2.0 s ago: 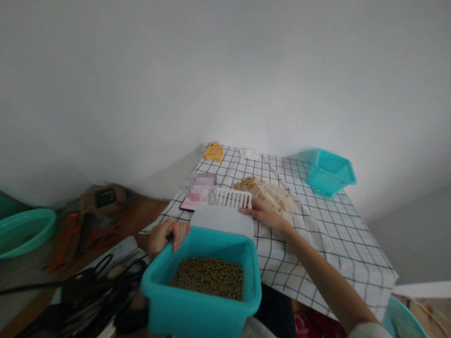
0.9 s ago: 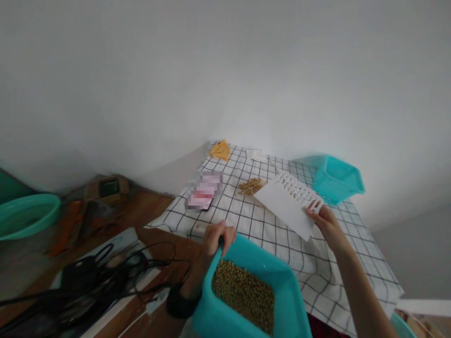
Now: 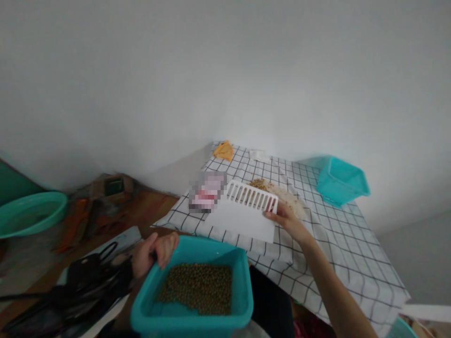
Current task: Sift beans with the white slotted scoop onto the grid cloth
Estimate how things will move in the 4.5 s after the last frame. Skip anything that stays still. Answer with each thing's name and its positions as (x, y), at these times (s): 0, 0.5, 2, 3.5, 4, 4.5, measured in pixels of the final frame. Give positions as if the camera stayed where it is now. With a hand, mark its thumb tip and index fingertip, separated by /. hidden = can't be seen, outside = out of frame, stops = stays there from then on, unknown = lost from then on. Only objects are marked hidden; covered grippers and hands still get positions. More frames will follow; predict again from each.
white slotted scoop: (247, 210) (302, 199) (284, 210) (258, 164) (256, 176) (286, 187)
teal tub of beans: (195, 286) (237, 281) (237, 265) (239, 265) (242, 268) (254, 274)
left hand: (159, 233)/(159, 269) (209, 211)/(203, 247) (212, 212)/(207, 246) (211, 214)/(206, 249) (215, 216)/(210, 252) (226, 217)/(220, 253)
right hand: (263, 214)/(257, 207) (318, 208)/(313, 200) (295, 217)/(295, 220) (271, 164)/(272, 162) (272, 170)/(270, 173) (310, 189)/(308, 190)

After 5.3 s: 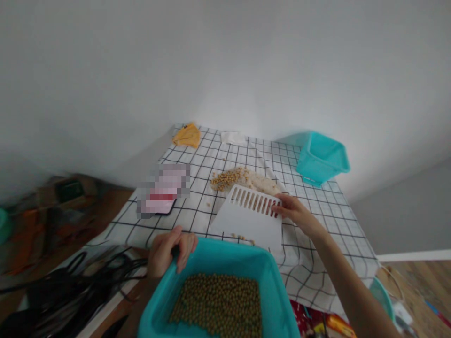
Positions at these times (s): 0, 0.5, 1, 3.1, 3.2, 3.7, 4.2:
white slotted scoop: (250, 217) (252, 216) (240, 218) (248, 237) (260, 213) (255, 145) (227, 152)
teal tub of beans: (218, 294) (219, 292) (218, 291) (221, 261) (220, 263) stops
left hand: (184, 224)/(180, 268) (182, 224)/(180, 268) (181, 225)/(178, 270) (177, 228)/(176, 278) (177, 229)/(177, 277) (178, 225)/(176, 272) (178, 227)/(176, 272)
right hand: (270, 207)/(271, 209) (276, 207)/(276, 209) (258, 207)/(262, 209) (277, 233)/(272, 232) (287, 214)/(283, 213) (272, 145)/(270, 143) (248, 148)/(242, 148)

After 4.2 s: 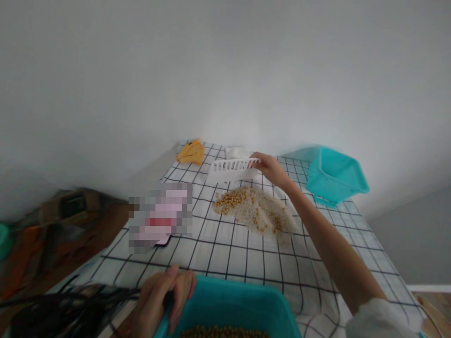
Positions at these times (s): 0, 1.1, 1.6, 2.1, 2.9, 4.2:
white slotted scoop: (233, 170) (245, 207) (253, 204) (275, 194) (249, 227) (245, 220)
teal tub of beans: (229, 316) hidden hidden (222, 304) (224, 324) outside
right hand: (255, 166)/(249, 166) (269, 194)/(255, 197) (277, 193)/(260, 187) (296, 210)/(291, 204) (279, 235)/(266, 226) (266, 215)/(258, 213)

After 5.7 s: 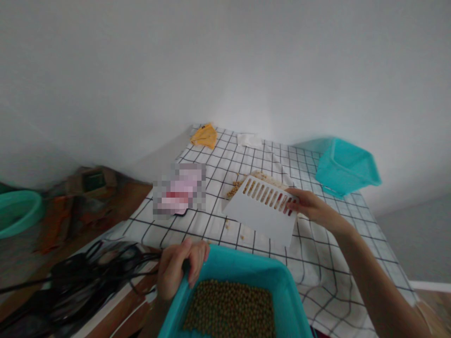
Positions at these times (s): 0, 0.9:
white slotted scoop: (263, 209) (243, 224)
teal tub of beans: (234, 300) (221, 301)
left hand: (192, 236)/(188, 287) (180, 232)/(176, 279)
right hand: (284, 206)/(282, 207) (262, 217)/(251, 214)

